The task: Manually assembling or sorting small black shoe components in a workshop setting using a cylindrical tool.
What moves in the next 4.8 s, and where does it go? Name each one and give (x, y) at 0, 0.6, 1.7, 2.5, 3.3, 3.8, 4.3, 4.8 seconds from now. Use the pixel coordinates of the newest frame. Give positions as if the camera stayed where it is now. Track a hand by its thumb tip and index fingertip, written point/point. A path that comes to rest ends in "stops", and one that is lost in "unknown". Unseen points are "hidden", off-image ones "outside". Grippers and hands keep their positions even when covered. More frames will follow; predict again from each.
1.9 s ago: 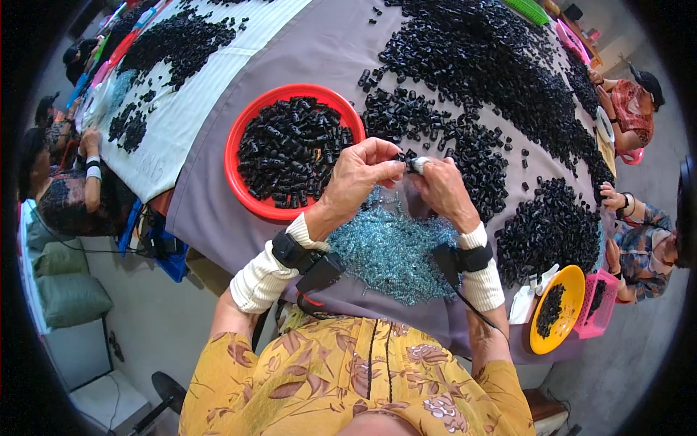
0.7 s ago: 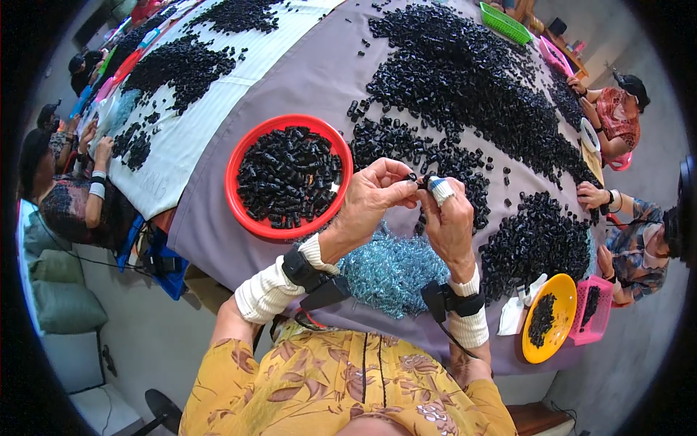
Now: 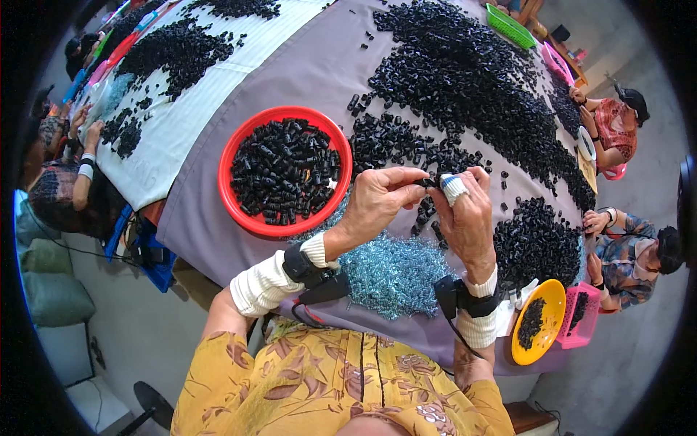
small black plastic component: (429, 182) (427, 188) (419, 188) (417, 192) (418, 193) (418, 190) (415, 197) (411, 189)
left hand: (421, 190)/(425, 176) (417, 196)/(424, 183) (414, 197)/(419, 187) (410, 197)/(418, 191) (411, 198)/(415, 193) (413, 192)/(419, 192) (411, 197)/(415, 202) (403, 185)/(411, 200)
right hand: (432, 191)/(440, 186) (433, 197)/(436, 190) (430, 200)/(433, 193) (428, 201)/(429, 193) (426, 204)/(427, 197) (408, 199)/(429, 193) (401, 208)/(426, 202) (407, 203)/(430, 207)

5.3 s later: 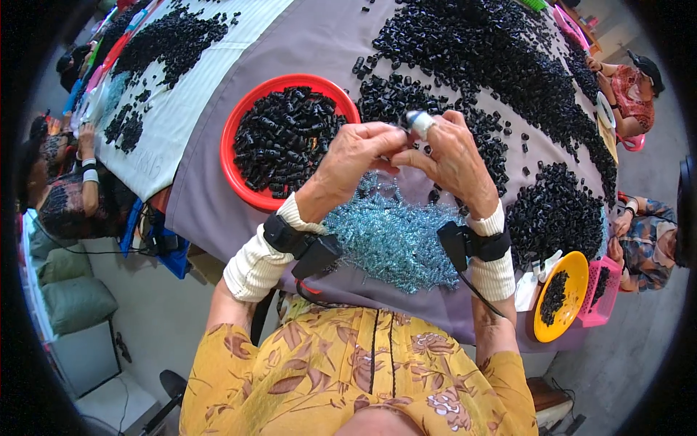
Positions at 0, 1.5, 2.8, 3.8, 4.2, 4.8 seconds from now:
small black plastic component: hidden hidden (382, 139) (406, 156) (402, 148) (410, 168)
left hand: (396, 135)/(408, 142) (416, 166)/(420, 166) (370, 138)/(378, 134) (397, 157)/(404, 149) (407, 157)/(409, 147) (406, 176)/(413, 162)
right hand: (399, 154)/(423, 146) (436, 188)/(442, 175) (414, 178)/(421, 175) (424, 160)/(431, 155) (426, 162)/(431, 154) (426, 172)/(440, 174)

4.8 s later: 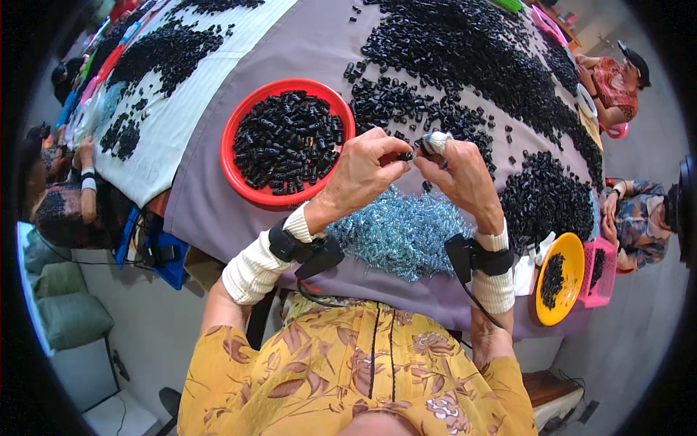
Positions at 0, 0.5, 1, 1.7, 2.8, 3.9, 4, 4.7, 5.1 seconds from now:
small black plastic component: (404, 156) (404, 166) (390, 145) (402, 135) (413, 131) (419, 134) (419, 135) (417, 140) (421, 144)
left hand: (401, 164)/(407, 151) (402, 170)/(408, 157) (392, 156)/(394, 145) (405, 140)/(407, 137) (415, 138)/(417, 130) (411, 144)/(416, 136) (411, 143)/(417, 136) (410, 144)/(416, 140) (413, 150)/(420, 144)
right hand: (420, 158)/(433, 160) (416, 166)/(434, 168) (415, 152)/(423, 149) (419, 151)/(426, 144) (422, 135)/(432, 129) (428, 143)/(431, 136) (429, 143)/(431, 136) (429, 152)/(427, 142) (432, 153)/(433, 150)

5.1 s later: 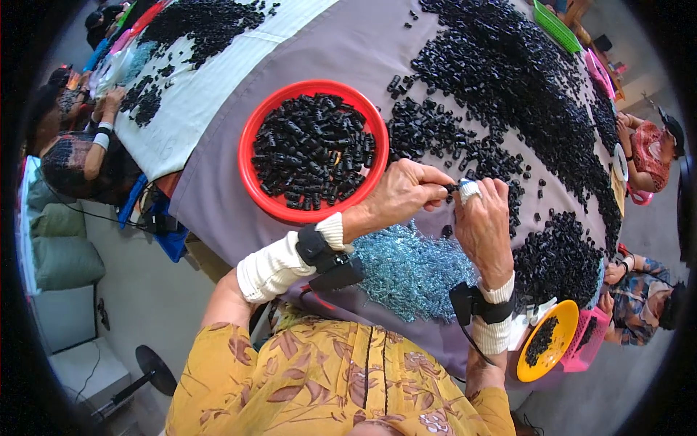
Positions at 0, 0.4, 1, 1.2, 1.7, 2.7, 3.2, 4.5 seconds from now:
small black plastic component: (451, 187) (441, 189) (443, 191) (443, 187) (447, 185) (440, 182) (368, 136) hidden
left hand: (442, 192)/(450, 186) (432, 192)/(441, 189) (432, 196)/(440, 191) (433, 191)/(440, 185) (442, 187)/(447, 181) (434, 178)/(439, 193) (360, 138)/(375, 149) (411, 184)/(418, 183)
right hand: (460, 200)/(462, 196) (451, 200)/(454, 198) (451, 203)/(452, 199) (448, 199)/(451, 194) (438, 193)/(455, 187) (433, 197)/(455, 202) (462, 192)/(484, 199) (431, 200)/(442, 196)

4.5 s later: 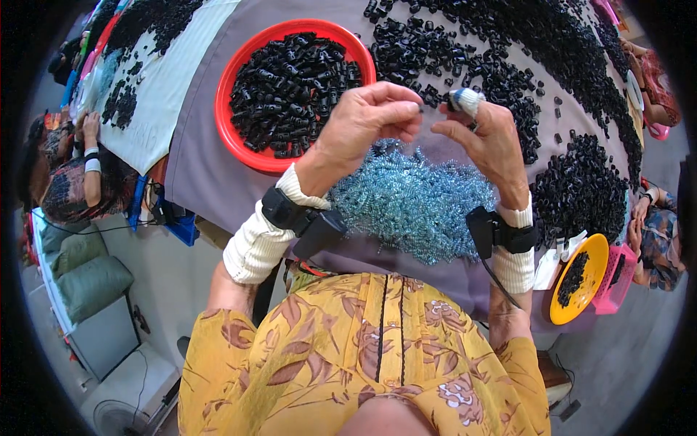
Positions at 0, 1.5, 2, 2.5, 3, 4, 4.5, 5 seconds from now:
left hand: (409, 107)/(418, 105) (435, 129)/(438, 126) (431, 112)/(434, 113) (430, 109)/(430, 115) (433, 112)/(432, 128) (443, 125)/(442, 126) (441, 128)/(438, 126) (432, 120)/(433, 125)
right hand: (436, 124)/(449, 118) (443, 134)/(447, 124) (437, 126)/(450, 124) (445, 115)/(445, 130) (445, 123)/(454, 118) (459, 121)/(455, 125) (452, 132)/(458, 138) (453, 137)/(452, 125)

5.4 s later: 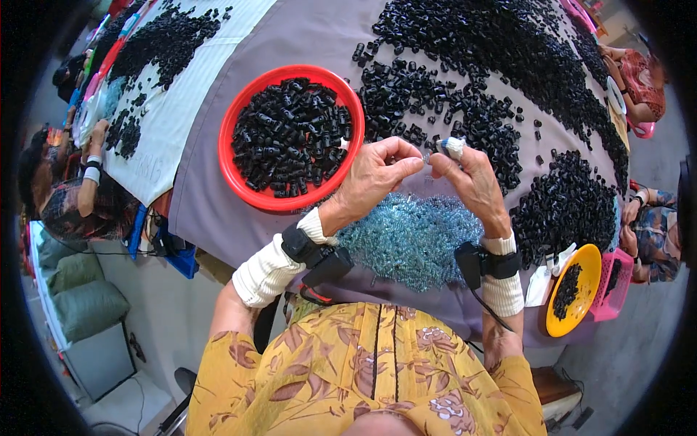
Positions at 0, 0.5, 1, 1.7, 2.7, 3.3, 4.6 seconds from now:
small black plastic component: hidden hidden hidden (405, 161) (416, 170) (426, 175) (395, 154)
left hand: (420, 160)/(419, 162) (412, 154)/(412, 156) (412, 151)/(416, 155) (412, 169)/(414, 159) (418, 174)/(421, 162) (429, 178)/(435, 167) (400, 158)/(405, 153)
right hand: (431, 160)/(437, 160) (431, 171)/(436, 162) (429, 161)/(433, 155) (430, 164)/(432, 157) (428, 176)/(435, 175) (435, 179)/(448, 176) (547, 267)/(548, 266)

